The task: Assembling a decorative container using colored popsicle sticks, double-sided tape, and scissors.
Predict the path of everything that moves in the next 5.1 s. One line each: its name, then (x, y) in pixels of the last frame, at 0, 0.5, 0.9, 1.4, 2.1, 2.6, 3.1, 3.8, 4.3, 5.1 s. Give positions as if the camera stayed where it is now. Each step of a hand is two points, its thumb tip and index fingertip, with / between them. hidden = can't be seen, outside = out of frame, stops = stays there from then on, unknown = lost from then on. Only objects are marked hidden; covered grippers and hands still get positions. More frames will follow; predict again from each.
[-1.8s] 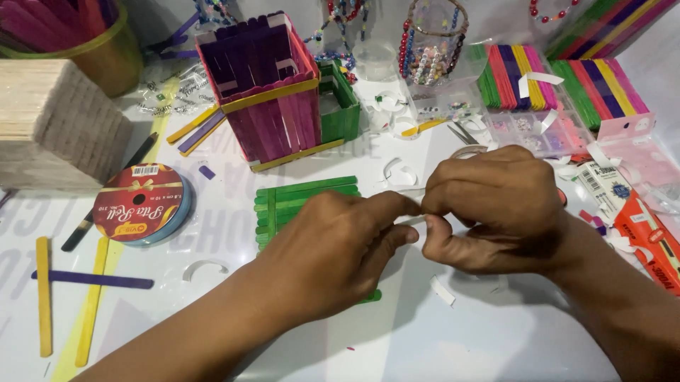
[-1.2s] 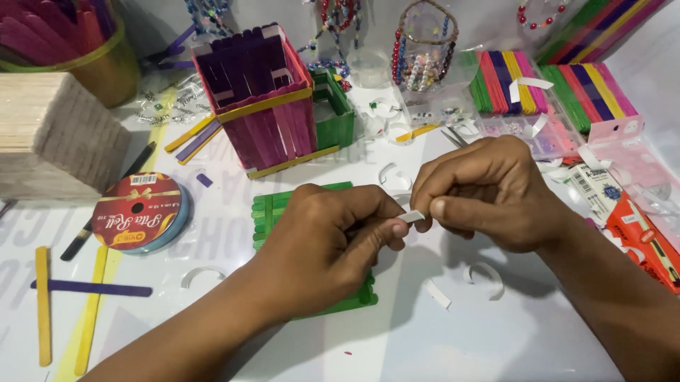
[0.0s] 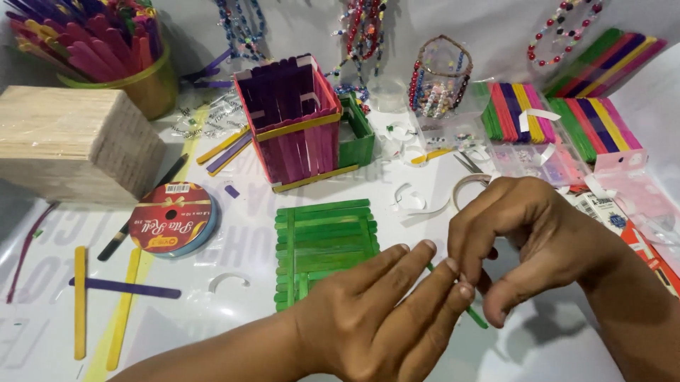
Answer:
short green popsicle stick: (459, 296) (451, 279) (452, 278) (424, 232) (456, 228) (435, 239) (469, 235) (473, 257) (469, 222) (448, 239)
white tape backing strip: hidden hidden hidden hidden (456, 228) (462, 231) (469, 235) (469, 228) (469, 222) (448, 239)
left hand: (461, 314)/(464, 291) (450, 296)/(462, 272) (427, 302)/(452, 258) (440, 253)/(433, 229) (426, 240)/(439, 227) (418, 249)/(409, 253) (443, 273)/(431, 248) (436, 268)/(414, 273) (420, 230)/(433, 235) (406, 236)/(400, 242)
right hand: (494, 327)/(469, 289) (480, 307)/(466, 271) (448, 284)/(460, 263) (445, 249)/(440, 218) (452, 226)/(460, 225) (422, 242)/(432, 248) (440, 251)/(439, 246) (438, 264)/(460, 260) (446, 222)/(453, 230) (420, 233)/(437, 243)

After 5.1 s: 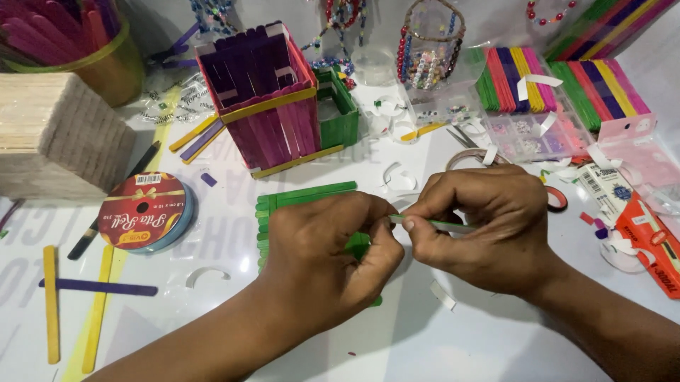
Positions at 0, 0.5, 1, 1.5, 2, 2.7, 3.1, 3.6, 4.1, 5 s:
short green popsicle stick: (433, 224) (444, 207) (406, 211) (406, 214) (401, 223) (404, 235) (406, 236) (409, 241) (413, 199) (420, 204)
white tape backing strip: (433, 224) (444, 207) (426, 210) (406, 214) (402, 223) (406, 235) (408, 236) (423, 220) hidden hidden
left hand: (386, 223)/(379, 230) (392, 215)/(409, 232) (388, 218)/(389, 225) (400, 214)/(410, 198) (403, 218)/(414, 203) (412, 231)/(421, 222) (415, 231)/(423, 226) (419, 234)/(429, 226) (401, 214)/(410, 187) (407, 222)/(411, 195)
right hand: (404, 218)/(422, 228) (419, 208)/(424, 213) (407, 217)/(411, 215) (407, 219)/(417, 222) (421, 191)/(429, 188) (420, 209)/(427, 198) (422, 214)/(429, 202) (408, 227)/(432, 216) (422, 208)/(423, 209) (425, 206)/(427, 209)

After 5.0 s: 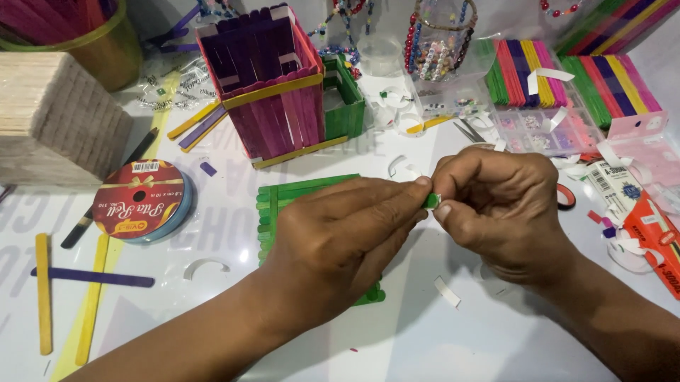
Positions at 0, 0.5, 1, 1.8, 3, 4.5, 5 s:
left hand: (418, 220)/(424, 192) (418, 223)/(426, 199) (418, 214)/(430, 193) (418, 215)/(427, 200) (411, 214)/(421, 213) (416, 221)/(423, 216) (417, 208)/(416, 196)
right hand: (435, 204)/(437, 206) (428, 206)/(436, 206) (414, 200)/(439, 209) (422, 206)/(433, 203) (436, 194)/(431, 194) (427, 203)/(437, 213) (423, 206)/(429, 200)

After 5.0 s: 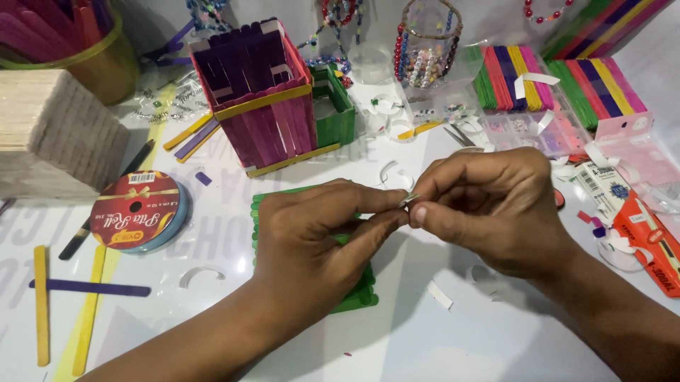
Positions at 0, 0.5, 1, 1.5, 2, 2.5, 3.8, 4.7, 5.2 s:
short green popsicle stick: (407, 201) (399, 202) (403, 201) (403, 202) (407, 207) (395, 215) (371, 193) (402, 275) (408, 218)
white tape backing strip: (409, 201) (405, 211) (408, 213) (408, 210) (413, 202) (407, 209) (425, 196) (406, 199) (406, 199)
left hand: (401, 214)/(401, 202) (399, 213)/(387, 200) (402, 212)/(388, 199) (401, 209)/(388, 200) (408, 228)/(403, 211) (396, 203)/(406, 196) (357, 163)/(363, 169) (407, 248)/(405, 260) (344, 163)/(338, 175)
right hand: (410, 212)/(415, 205) (418, 210)/(411, 206) (422, 212)/(423, 215) (417, 207)/(413, 208) (413, 201)/(414, 202) (412, 219)/(421, 220) (463, 199)/(438, 189) (417, 243)/(417, 228) (450, 205)/(449, 192)

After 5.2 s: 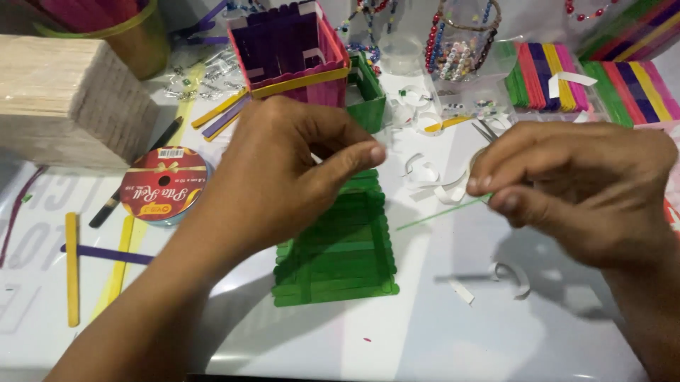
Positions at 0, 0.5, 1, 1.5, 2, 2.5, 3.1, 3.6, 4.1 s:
short green popsicle stick: (444, 211) (437, 230) (384, 203) (383, 203) (373, 215) (374, 217) (373, 219) stops
left hand: (383, 151)/(375, 163) (304, 175)/(273, 168) (340, 241)/(327, 203) (347, 255)/(336, 240) (333, 232)/(339, 254) (334, 230)/(341, 250) (330, 231)/(339, 251) (330, 230)/(337, 256) (327, 234)/(345, 243)
right hand: (489, 201)/(489, 187) (466, 199)/(461, 207) (386, 174)/(388, 182) (386, 171)/(390, 182) (367, 189)/(372, 195) (370, 192)/(372, 196) (370, 193)/(377, 199) (375, 196)/(380, 197) (374, 187)/(377, 187)

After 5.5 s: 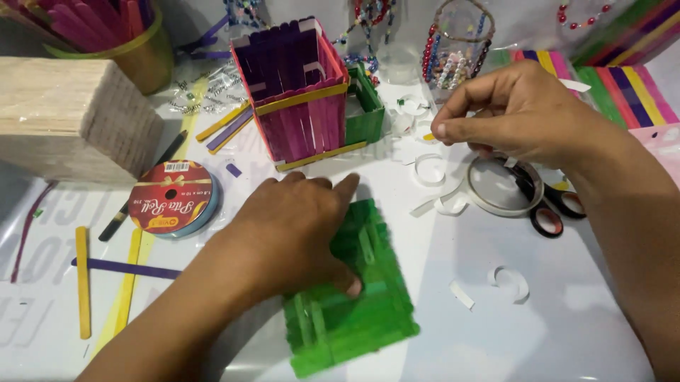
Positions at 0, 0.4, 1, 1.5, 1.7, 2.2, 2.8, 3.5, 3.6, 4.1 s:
short green popsicle stick: (367, 245) (368, 131) (390, 172) (392, 176) (392, 180) (397, 182) (401, 172) (313, 89) (310, 86) (327, 97)
green popsicle stick panel: (342, 284) (393, 173) (422, 204) (424, 211) (423, 217) (428, 227) (435, 214) (369, 101) (366, 97) (378, 113)
left hand: (353, 300)/(345, 198) (381, 171)/(377, 149) (403, 197)/(403, 192) (408, 200)/(392, 214) (405, 204)/(396, 216) (399, 176)/(344, 211) (412, 198)/(403, 216) (340, 114)/(340, 98) (335, 110)/(335, 94) (353, 125)/(353, 117)
right hand: (437, 132)/(436, 134) (474, 172)/(417, 163) (429, 184)/(433, 182) (424, 187)/(422, 191) (426, 202)/(420, 193) (419, 207)/(421, 203) (432, 191)/(436, 192) (440, 152)/(489, 153) (435, 154)/(486, 152) (446, 132)/(462, 138)

